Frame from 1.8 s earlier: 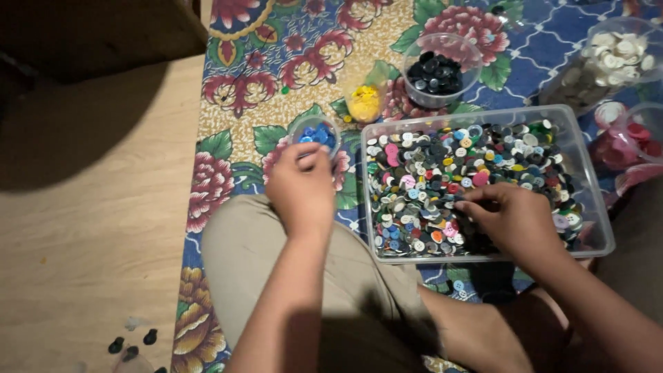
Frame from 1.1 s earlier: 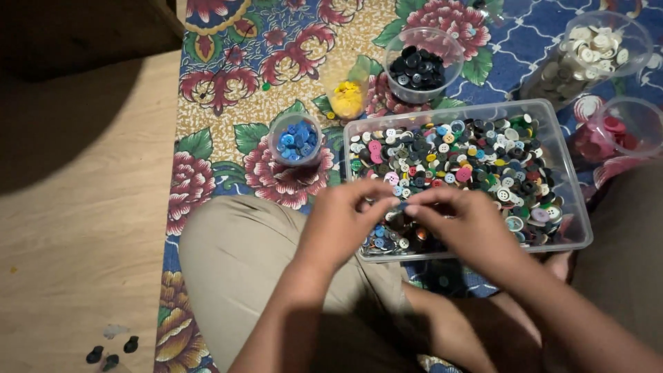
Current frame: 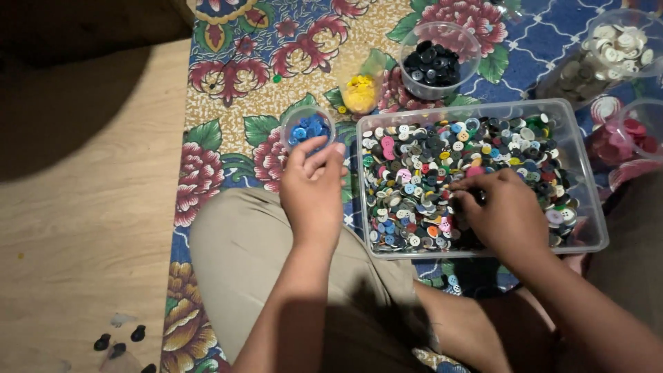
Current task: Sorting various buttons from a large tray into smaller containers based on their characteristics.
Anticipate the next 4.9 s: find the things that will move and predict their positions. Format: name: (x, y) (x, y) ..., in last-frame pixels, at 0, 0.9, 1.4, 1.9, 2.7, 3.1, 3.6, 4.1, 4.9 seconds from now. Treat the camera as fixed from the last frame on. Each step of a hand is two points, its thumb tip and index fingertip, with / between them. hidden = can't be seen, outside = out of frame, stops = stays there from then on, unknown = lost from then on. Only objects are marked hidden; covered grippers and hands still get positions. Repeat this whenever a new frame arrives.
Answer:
small blue button: hidden hidden hidden hidden hidden (464, 179) (411, 196) hidden hidden
left hand: (339, 152)/(326, 142) (398, 208)/(403, 204) (337, 164)/(333, 149) (327, 156)/(311, 137) (367, 176)/(357, 155) (406, 200)/(398, 174) (404, 208)/(408, 196) (314, 142)/(308, 138) (404, 200)/(411, 187)
right hand: (463, 197)/(461, 193) (419, 223)/(410, 219) (469, 197)/(474, 182) (483, 215)/(449, 189) (485, 211)/(480, 195) (492, 174)/(472, 179) (420, 204)/(427, 182) (512, 183)/(521, 169) (420, 203)/(416, 196)

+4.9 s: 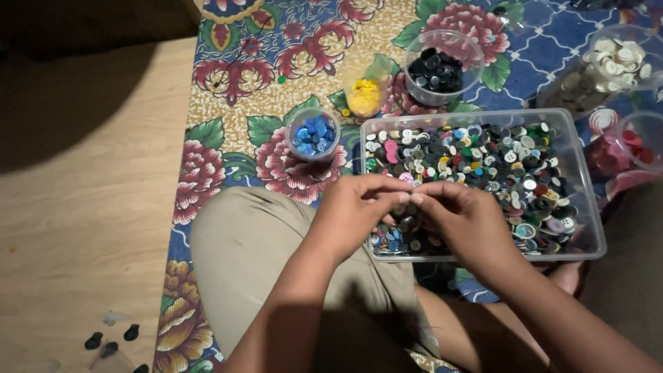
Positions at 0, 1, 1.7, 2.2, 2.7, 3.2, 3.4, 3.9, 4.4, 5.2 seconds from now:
left hand: (400, 202)/(407, 189) (339, 164)/(338, 145) (398, 224)/(400, 195) (439, 206)/(445, 192) (479, 211)/(463, 168) (449, 178)/(405, 138) (460, 182)/(420, 158) (515, 196)/(499, 172) (437, 228)/(438, 208) (425, 236)/(437, 225)
right hand: (416, 204)/(411, 197) (456, 162)/(452, 145) (429, 240)/(430, 198) (504, 210)/(499, 186) (494, 221)/(489, 199) (473, 236)/(467, 206) (481, 236)/(476, 210) (513, 221)/(512, 197) (439, 187)/(429, 161) (472, 156)/(473, 150)

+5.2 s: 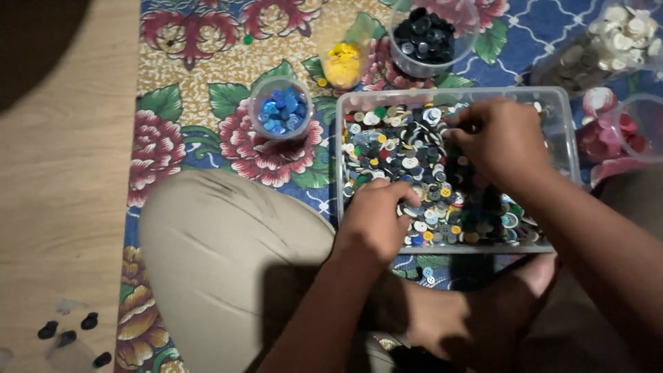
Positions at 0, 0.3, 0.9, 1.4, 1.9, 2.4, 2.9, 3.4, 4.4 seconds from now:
small blue button: hidden (459, 126) (414, 184) hidden hidden hidden hidden hidden hidden
dark blue button: hidden hidden hidden hidden hidden (420, 174) (438, 186) (420, 196) hidden
left hand: (399, 223)/(413, 211) (400, 222)/(412, 209) (413, 199)/(417, 181) (318, 140)/(321, 125) (283, 123)/(270, 97) (405, 181)/(407, 171) (400, 200)/(399, 192) (412, 213)/(411, 197) (407, 215)/(412, 207)
right hand: (454, 137)/(456, 130) (474, 129)/(474, 125) (431, 182)/(422, 166) (414, 133)/(418, 114) (413, 144)/(429, 136) (409, 187)/(425, 181) (431, 197)/(442, 195) (416, 204)/(424, 205) (453, 195)/(448, 194)

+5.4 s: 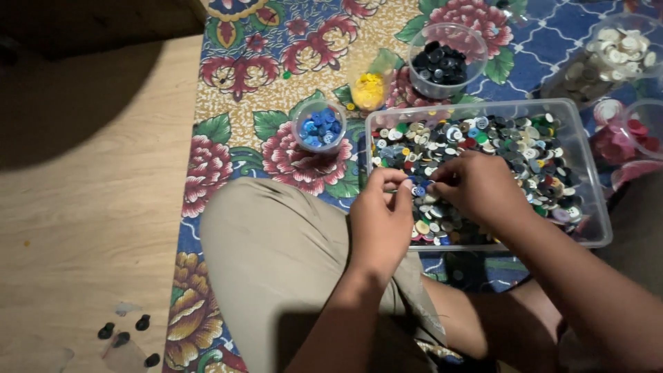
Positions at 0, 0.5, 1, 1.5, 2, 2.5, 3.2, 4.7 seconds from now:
bright blue button: hidden hidden hidden (445, 167) (424, 181) hidden hidden hidden
left hand: (404, 184)/(405, 181) (411, 190)/(413, 191) (415, 191)/(418, 188) (433, 172)/(432, 156) (418, 179)/(414, 163) (304, 128)/(298, 112) (408, 199)/(419, 183) (419, 225)/(436, 225)
right hand: (438, 190)/(437, 183) (456, 181)/(450, 169) (472, 171)/(468, 161) (462, 170)/(452, 170) (436, 183)/(429, 182) (484, 163)/(476, 155) (456, 199)/(428, 192) (461, 230)/(445, 230)

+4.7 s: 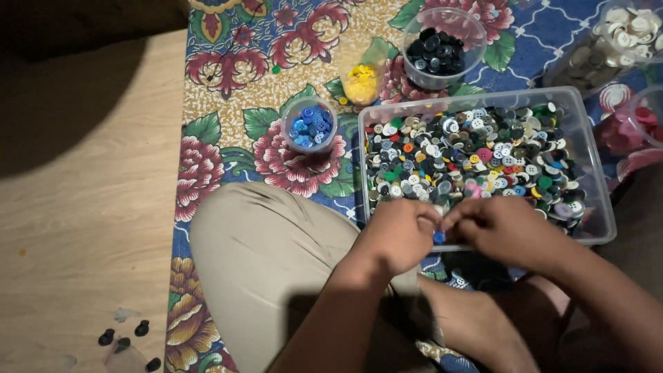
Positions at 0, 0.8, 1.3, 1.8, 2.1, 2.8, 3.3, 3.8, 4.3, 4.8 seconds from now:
left hand: (420, 229)/(438, 228) (417, 215)/(425, 211) (405, 217)/(410, 212) (413, 200)/(416, 187) (416, 203)/(421, 196) (419, 204)/(424, 198) (417, 202)/(421, 194) (416, 204)/(425, 197) (337, 133)/(335, 131) (398, 155)/(402, 144)
right hand: (464, 231)/(448, 231) (504, 193)/(502, 181) (560, 174)/(557, 169) (501, 189)/(466, 173) (510, 154)/(500, 134) (469, 149)/(471, 146) (470, 182)/(461, 167) (459, 170)/(461, 164) (485, 177)/(485, 174) (478, 167)/(464, 171)

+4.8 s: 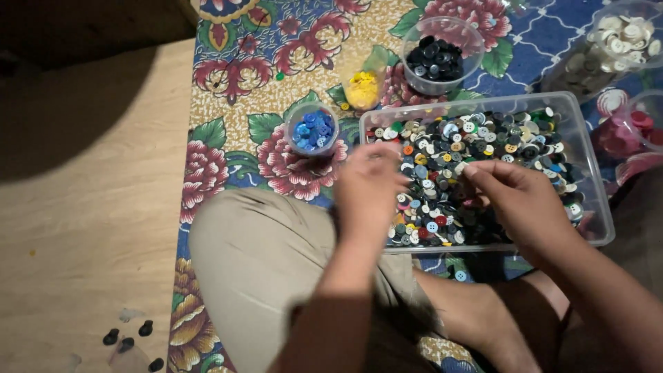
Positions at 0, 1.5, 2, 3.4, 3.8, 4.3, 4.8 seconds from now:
left hand: (394, 162)/(398, 151) (436, 221)/(430, 241) (416, 199)/(417, 174) (442, 237)/(449, 232) (436, 234)/(442, 230) (299, 135)/(300, 135) (356, 154)/(345, 137)
right hand: (474, 172)/(460, 177) (509, 213)/(486, 216) (544, 174)/(520, 161) (458, 224)/(453, 212) (460, 234)/(451, 228) (501, 143)/(501, 129) (468, 160)/(469, 162)

